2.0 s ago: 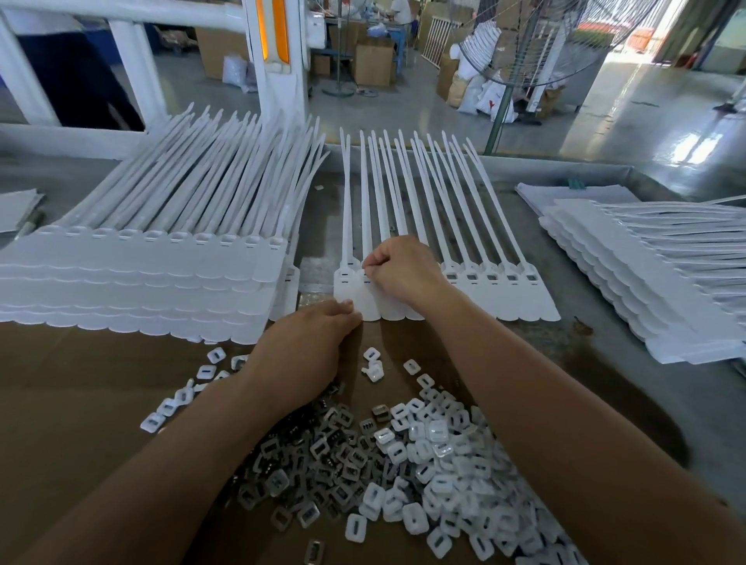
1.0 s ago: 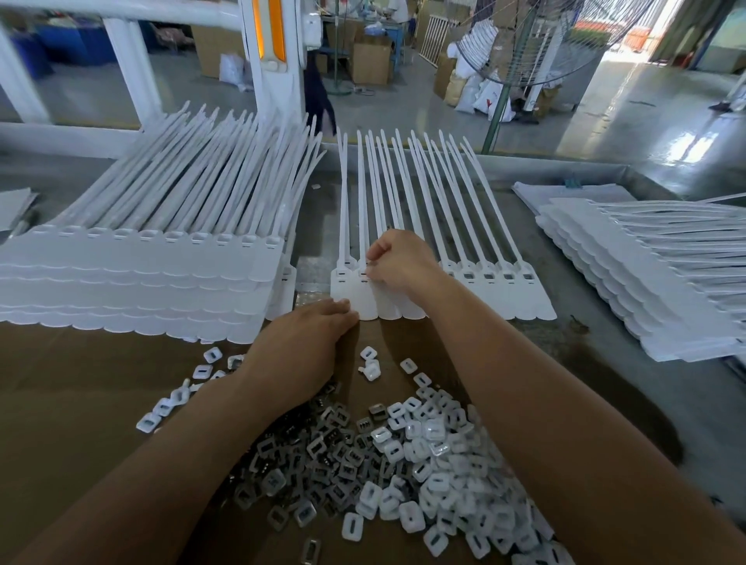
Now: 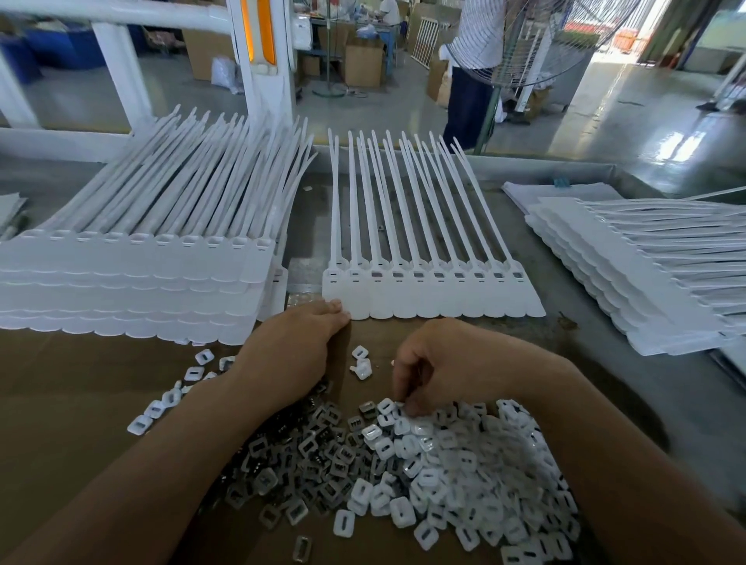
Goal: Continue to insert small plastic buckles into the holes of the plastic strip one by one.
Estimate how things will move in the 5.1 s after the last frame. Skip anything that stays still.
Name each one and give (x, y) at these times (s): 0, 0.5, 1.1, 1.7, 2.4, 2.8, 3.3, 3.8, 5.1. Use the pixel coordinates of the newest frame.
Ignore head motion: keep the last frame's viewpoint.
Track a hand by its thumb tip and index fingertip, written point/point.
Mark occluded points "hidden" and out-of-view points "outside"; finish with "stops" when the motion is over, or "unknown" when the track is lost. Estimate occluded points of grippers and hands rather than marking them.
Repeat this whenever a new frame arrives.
small white plastic buckle: (401, 407) (400, 340) (377, 266) stops
small white plastic buckle: hidden hidden hidden hidden hidden hidden (385, 408) (377, 372) (399, 272)
right hand: (390, 409)/(388, 405) (389, 337)/(393, 336) (379, 262)/(369, 267) (381, 266)/(378, 256) (377, 265)/(377, 258) (373, 332)/(373, 329) (376, 411)/(363, 399) (366, 374)/(367, 377) (399, 266)/(396, 269)

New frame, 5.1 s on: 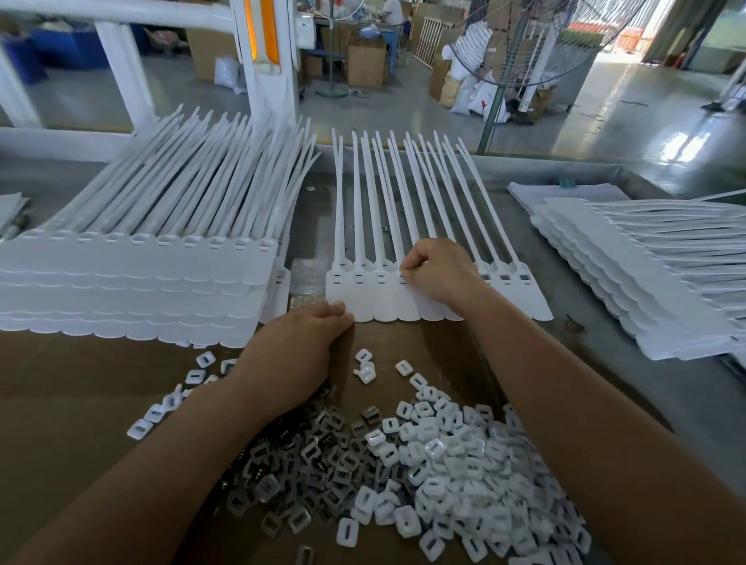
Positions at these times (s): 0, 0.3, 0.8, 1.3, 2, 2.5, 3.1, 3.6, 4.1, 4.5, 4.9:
small white plastic buckle: (418, 381) (418, 381) (418, 381) (418, 381) (415, 383) (432, 324) (431, 265) (422, 270) stops
right hand: (403, 268)/(400, 271) (405, 268)/(400, 265) (409, 270)/(400, 264) (412, 290)/(400, 283) (399, 381)/(409, 378) (423, 333)/(425, 322) (431, 261)/(425, 261) (425, 267)/(416, 273) (426, 271)/(422, 263) (421, 269)/(424, 265) (429, 279)/(428, 277)

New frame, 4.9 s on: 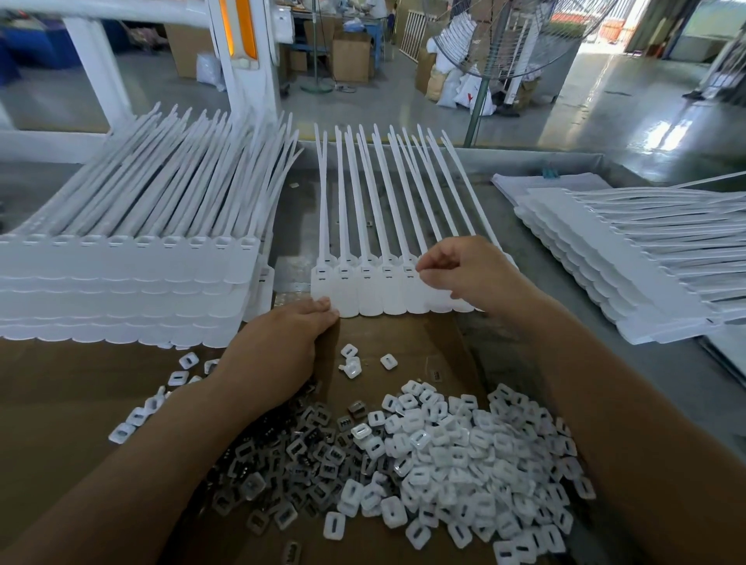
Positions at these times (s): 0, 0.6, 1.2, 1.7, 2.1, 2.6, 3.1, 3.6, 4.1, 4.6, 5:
small white plastic buckle: hidden (465, 399) (442, 333) (442, 271) (431, 262) stops
small white plastic buckle: hidden hidden hidden hidden hidden hidden hidden hidden (457, 407) (444, 381) (453, 355)
right hand: (413, 270)/(412, 269) (453, 402)/(450, 393) (430, 339)/(441, 332) (430, 276)/(428, 268) (435, 256)/(424, 258) (426, 264)/(416, 263) (428, 269)/(423, 262) (426, 277)/(420, 272) (448, 416)/(434, 398) (432, 392)/(424, 375) (444, 359)/(427, 352)

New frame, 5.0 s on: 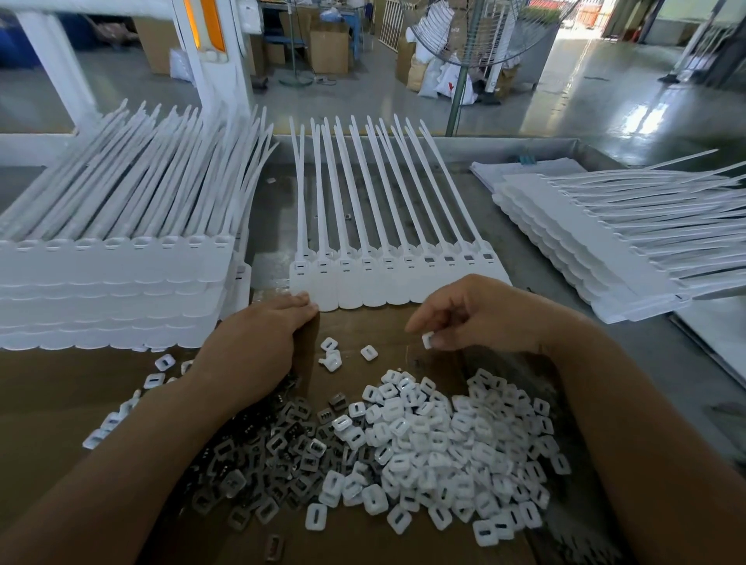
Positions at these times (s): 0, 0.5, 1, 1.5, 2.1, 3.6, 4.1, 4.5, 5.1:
small white plastic buckle: (429, 340) (440, 253) (429, 254) (426, 252) stops
small white plastic buckle: hidden hidden hidden hidden hidden (432, 338) (456, 246) (447, 252) (447, 250)
right hand: (423, 345)/(405, 339) (441, 251)/(436, 257) (430, 247)/(424, 257) (425, 256)/(422, 248) (430, 253)/(427, 246) (422, 337)/(415, 336) (456, 245)/(451, 247) (450, 251)/(444, 254) (449, 253)/(445, 253)

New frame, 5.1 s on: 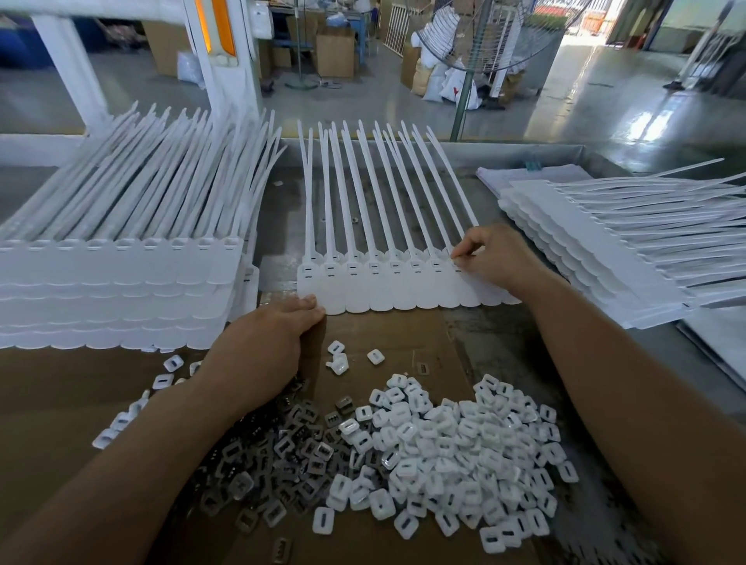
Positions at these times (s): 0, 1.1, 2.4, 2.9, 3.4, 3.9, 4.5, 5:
small white plastic buckle: hidden hidden (410, 390) (430, 355) (487, 260) (474, 255) stops
right hand: (455, 258)/(451, 258) (450, 258)/(453, 251) (400, 390)/(394, 386) (428, 353)/(422, 351) (487, 257)/(476, 256) (478, 252)/(468, 255) stops

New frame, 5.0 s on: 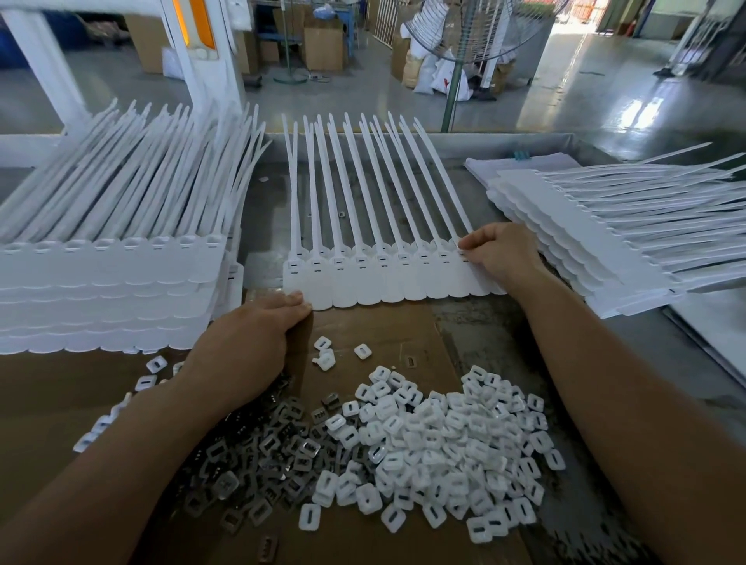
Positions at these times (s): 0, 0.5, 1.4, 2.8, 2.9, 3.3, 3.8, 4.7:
small white plastic buckle: hidden hidden (395, 391) (483, 243) (483, 243) (480, 242) (481, 243) (480, 236)
left hand: (278, 313)/(315, 286) (277, 313)/(314, 284) (277, 314)/(313, 287) (279, 310)/(315, 283) (277, 311)/(314, 284) (278, 310)/(314, 284) (280, 310)/(316, 281) (289, 303)/(313, 287)
right hand: (466, 250)/(456, 245) (426, 307)/(421, 303) (388, 387)/(386, 389) (484, 245)/(476, 245) (483, 244)/(476, 247) (480, 247)/(478, 239) (485, 248)/(480, 241) (480, 294)/(478, 246)

